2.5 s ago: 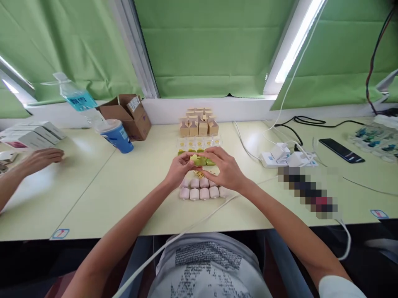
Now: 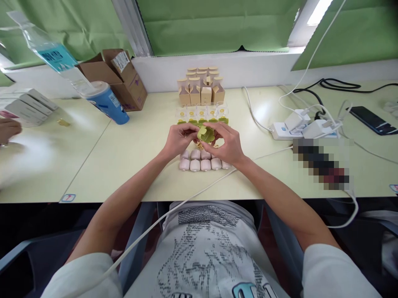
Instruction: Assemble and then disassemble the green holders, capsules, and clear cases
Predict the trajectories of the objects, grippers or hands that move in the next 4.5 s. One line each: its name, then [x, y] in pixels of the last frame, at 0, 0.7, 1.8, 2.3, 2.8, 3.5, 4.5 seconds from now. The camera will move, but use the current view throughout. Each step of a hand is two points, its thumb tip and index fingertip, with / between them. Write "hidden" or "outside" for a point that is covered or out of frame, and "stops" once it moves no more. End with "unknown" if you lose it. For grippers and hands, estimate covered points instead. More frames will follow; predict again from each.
green holder: [206, 134] [208, 131] [221, 125] [215, 127] [197, 130] [177, 127] [182, 127]
green holder: [182, 123] hidden [184, 129] [181, 139] stops
small yellow ring clip: [199, 135] [202, 131] hidden hidden [200, 126] hidden [180, 122]
left hand: [206, 135]/[202, 135] [205, 132]/[202, 132] [181, 133]/[181, 133] [184, 144]/[184, 137] [200, 135]/[201, 128] [184, 131]/[180, 124] [185, 131]/[180, 123]
right hand: [203, 141]/[202, 126] [203, 139]/[206, 122] [215, 128]/[225, 118] [211, 132]/[219, 124] [204, 136]/[207, 131] [212, 130]/[209, 133] [216, 132]/[210, 135]

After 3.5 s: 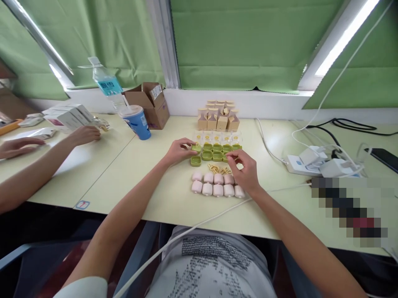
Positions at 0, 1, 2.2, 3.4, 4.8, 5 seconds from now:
green holder: [195, 161] [195, 161] [199, 162] [202, 151] [218, 164] [219, 166]
left hand: [201, 153]/[197, 145] [201, 153]/[197, 145] [202, 172]/[202, 162] [210, 159]/[203, 156] [220, 168]/[229, 155] [222, 171]/[230, 157]
right hand: [230, 157]/[227, 159] [232, 158]/[227, 160] [236, 161]/[245, 165] [233, 158]/[233, 160] [224, 166]/[220, 168] [225, 166]/[219, 170]

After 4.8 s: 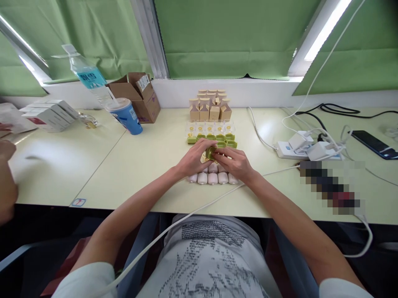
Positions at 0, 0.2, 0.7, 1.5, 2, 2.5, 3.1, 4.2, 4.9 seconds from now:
green holder: [210, 153] [211, 155] [211, 153] [210, 155] [212, 150] [213, 151] [213, 151] [215, 151] [217, 146]
left hand: [212, 158]/[220, 144] [214, 160]/[221, 146] [213, 161]/[218, 144] [211, 158]/[218, 146] [217, 159]/[215, 140] [216, 157]/[213, 144] [215, 156]/[214, 143] [215, 149]/[212, 149] [216, 147]/[211, 151]
right hand: [216, 155]/[212, 158] [216, 155]/[211, 159] [216, 156]/[212, 159] [218, 157]/[213, 160] [219, 153]/[210, 149] [218, 154]/[212, 147] [220, 152]/[211, 150] [214, 156]/[214, 156] [213, 155]/[217, 148]

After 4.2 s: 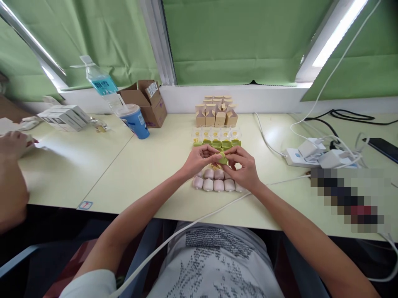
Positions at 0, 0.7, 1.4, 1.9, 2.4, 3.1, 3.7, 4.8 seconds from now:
right hand: [221, 162]/[220, 163] [220, 162]/[223, 154] [219, 165]/[224, 160] [222, 161]/[223, 153] [222, 156]/[228, 155] [220, 158]/[223, 146] [216, 161]/[225, 148] [219, 163]/[222, 151]

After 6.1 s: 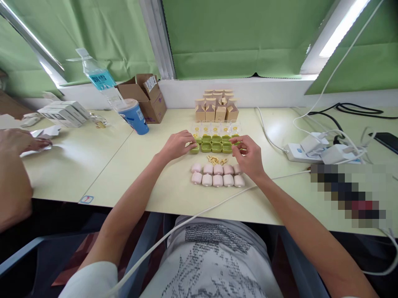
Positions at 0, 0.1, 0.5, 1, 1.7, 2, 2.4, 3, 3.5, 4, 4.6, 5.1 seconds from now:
green holder: [206, 147] [206, 147] [206, 147] [206, 147] [208, 147] [207, 147] [207, 135] [214, 142] [217, 146] [217, 149] [219, 156] [220, 157]
small yellow ring clip: hidden hidden hidden hidden hidden [224, 160] [224, 161] [233, 142] [228, 144] [222, 152] [219, 156] [218, 150]
left hand: [196, 144]/[193, 147] [196, 144]/[194, 147] [197, 147]/[196, 143] [198, 143]/[197, 138] [205, 150]/[205, 152] [203, 149]/[202, 152] [202, 140]/[205, 141] [213, 148]/[214, 139] [218, 154]/[219, 142] [218, 151]/[224, 139] [218, 153]/[228, 146] [219, 155]/[225, 146]
right hand: [232, 146]/[229, 144] [232, 146]/[228, 145] [238, 142]/[235, 144] [244, 144]/[237, 145] [235, 146]/[232, 146] [228, 157]/[222, 158] [227, 159]/[225, 160] [228, 146]/[229, 140] [226, 146]/[229, 144] [219, 154]/[223, 152] [219, 154]/[218, 156] [218, 154]/[217, 158]

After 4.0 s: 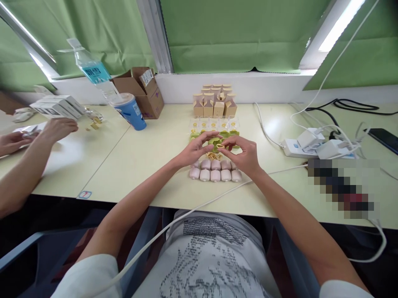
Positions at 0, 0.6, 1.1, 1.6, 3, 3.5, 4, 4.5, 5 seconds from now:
green holder: [215, 144] [217, 151] [218, 152] [216, 142] [215, 149] [216, 147] [216, 153] [214, 152] [214, 149]
small yellow ring clip: [220, 147] [217, 151] [216, 145] [215, 138] hidden hidden hidden hidden hidden
left hand: [216, 146]/[222, 134] [216, 147]/[226, 141] [217, 150]/[223, 141] [213, 140]/[216, 135] [220, 158]/[217, 144] [222, 158]/[217, 144] [219, 153]/[219, 146] [216, 148]/[219, 145] [216, 145]/[219, 143]
right hand: [217, 148]/[220, 147] [217, 149]/[216, 151] [216, 149]/[215, 153] [218, 150]/[213, 140] [216, 150]/[218, 149] [216, 149]/[217, 151] [217, 153]/[215, 152] [219, 150]/[215, 151] [221, 148]/[213, 145]

